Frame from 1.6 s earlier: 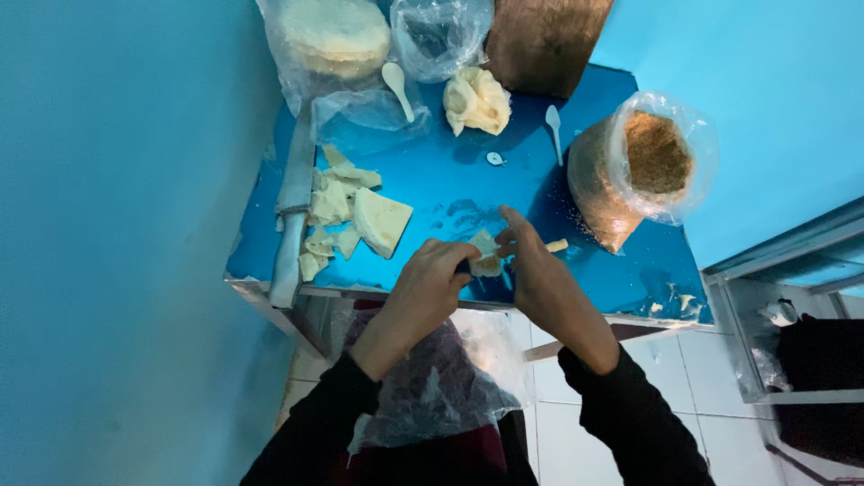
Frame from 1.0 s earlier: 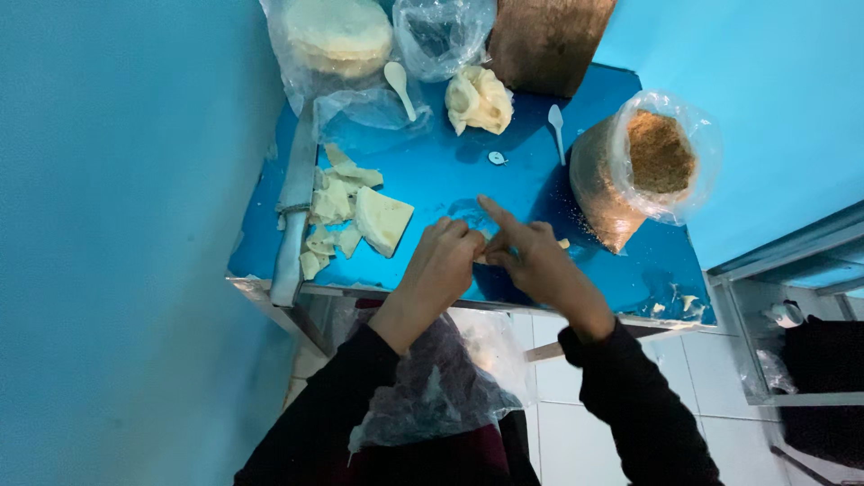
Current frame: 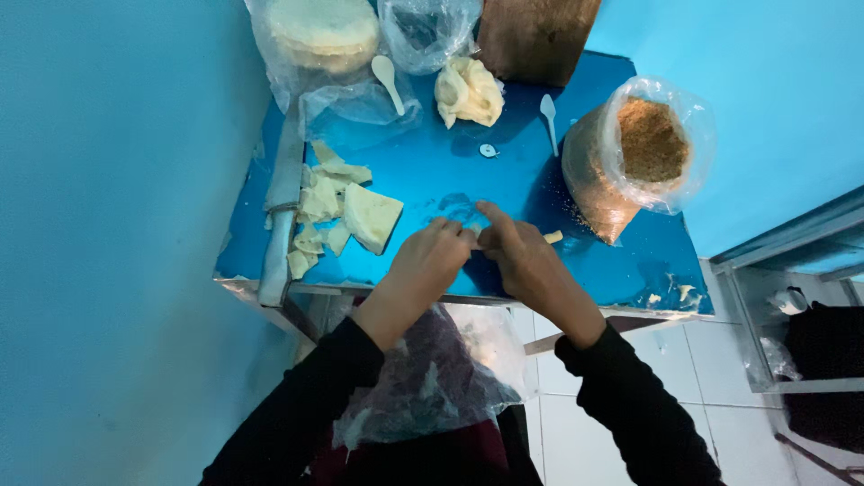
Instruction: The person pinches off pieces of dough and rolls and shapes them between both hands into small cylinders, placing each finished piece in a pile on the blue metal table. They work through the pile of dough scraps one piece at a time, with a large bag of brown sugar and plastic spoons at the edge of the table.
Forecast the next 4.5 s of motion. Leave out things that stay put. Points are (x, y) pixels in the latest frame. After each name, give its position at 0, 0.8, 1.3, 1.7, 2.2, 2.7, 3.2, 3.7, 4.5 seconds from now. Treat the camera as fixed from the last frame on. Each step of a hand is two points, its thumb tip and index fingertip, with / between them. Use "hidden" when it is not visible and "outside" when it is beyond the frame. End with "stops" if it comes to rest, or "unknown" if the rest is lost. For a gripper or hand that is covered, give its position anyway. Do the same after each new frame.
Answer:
small dough wrapper, rolled into a cylinder: (477, 239) (476, 216) (517, 225) (559, 253) stops
small dough wrapper, rolled into a cylinder: hidden hidden hidden hidden hidden hidden hidden (407, 200) (472, 255)
left hand: (459, 249)/(464, 240) (478, 231)/(464, 183) (385, 216)/(386, 194) (385, 219)/(385, 199) (381, 222)/(379, 203) (367, 217)/(353, 184) (369, 198)/(375, 193) (396, 203)/(394, 191) (436, 263)/(451, 237)
right hand: (491, 250)/(479, 205) (511, 244)/(489, 184) (530, 233)/(542, 174) (569, 249)/(554, 201) (506, 272)/(488, 227) (684, 132)/(703, 84) (562, 232)/(547, 183) (428, 213)/(460, 147) (524, 251)/(508, 191)

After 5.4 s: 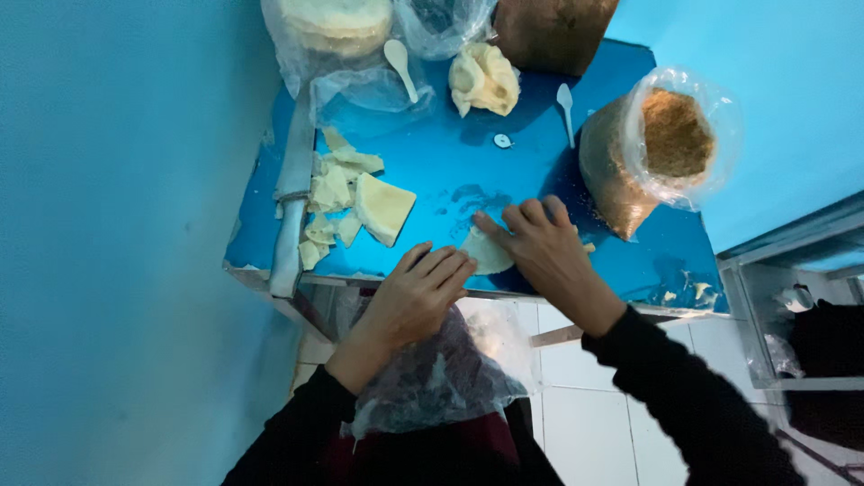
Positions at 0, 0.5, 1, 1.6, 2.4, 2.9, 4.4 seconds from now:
left hand: (464, 295)/(470, 265) (458, 293)/(467, 263) (452, 293)/(460, 266) (457, 270)/(440, 257) (458, 262)/(445, 260) (462, 257)/(459, 251) (463, 233)/(465, 237)
right hand: (507, 240)/(476, 216) (555, 229)/(544, 216) (633, 160)/(649, 125) (573, 190)/(582, 153) (508, 263)/(491, 214) (517, 261)/(510, 205) (491, 243)/(482, 176)

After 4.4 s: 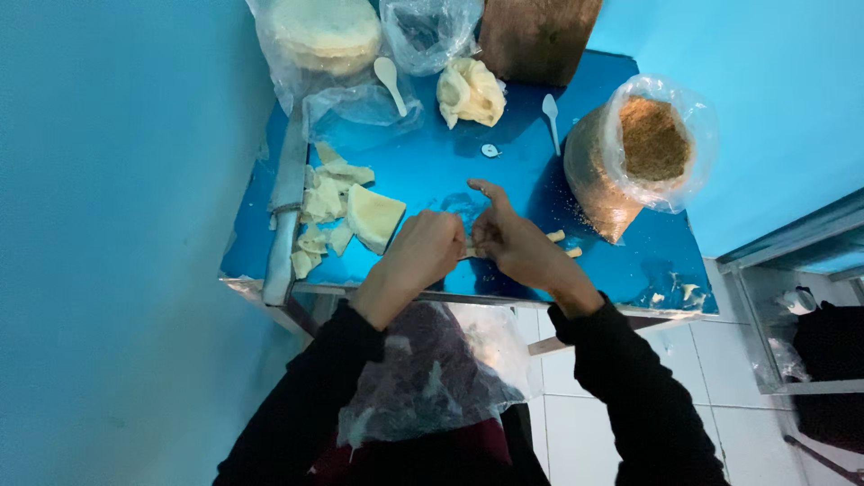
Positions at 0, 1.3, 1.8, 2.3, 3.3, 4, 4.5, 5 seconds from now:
small dough wrapper, rolled into a cylinder: (471, 250) (459, 234) (514, 238) (574, 242) stops
thin triangular dough wrapper: hidden hidden hidden (428, 212) (474, 260) (473, 251) (466, 297) (457, 292)
left hand: (457, 241)/(459, 245) (381, 236)/(371, 186) (380, 208)/(376, 198) (370, 194)/(378, 176) (471, 246)/(468, 240) (457, 266)/(458, 263) (458, 282)/(456, 269) (453, 284)/(453, 267)
right hand: (484, 250)/(473, 185) (470, 234)/(463, 186) (547, 229)/(549, 186) (445, 207)/(458, 175) (488, 254)/(502, 210) (487, 262)/(515, 213) (490, 273)/(509, 228) (484, 286)/(507, 225)

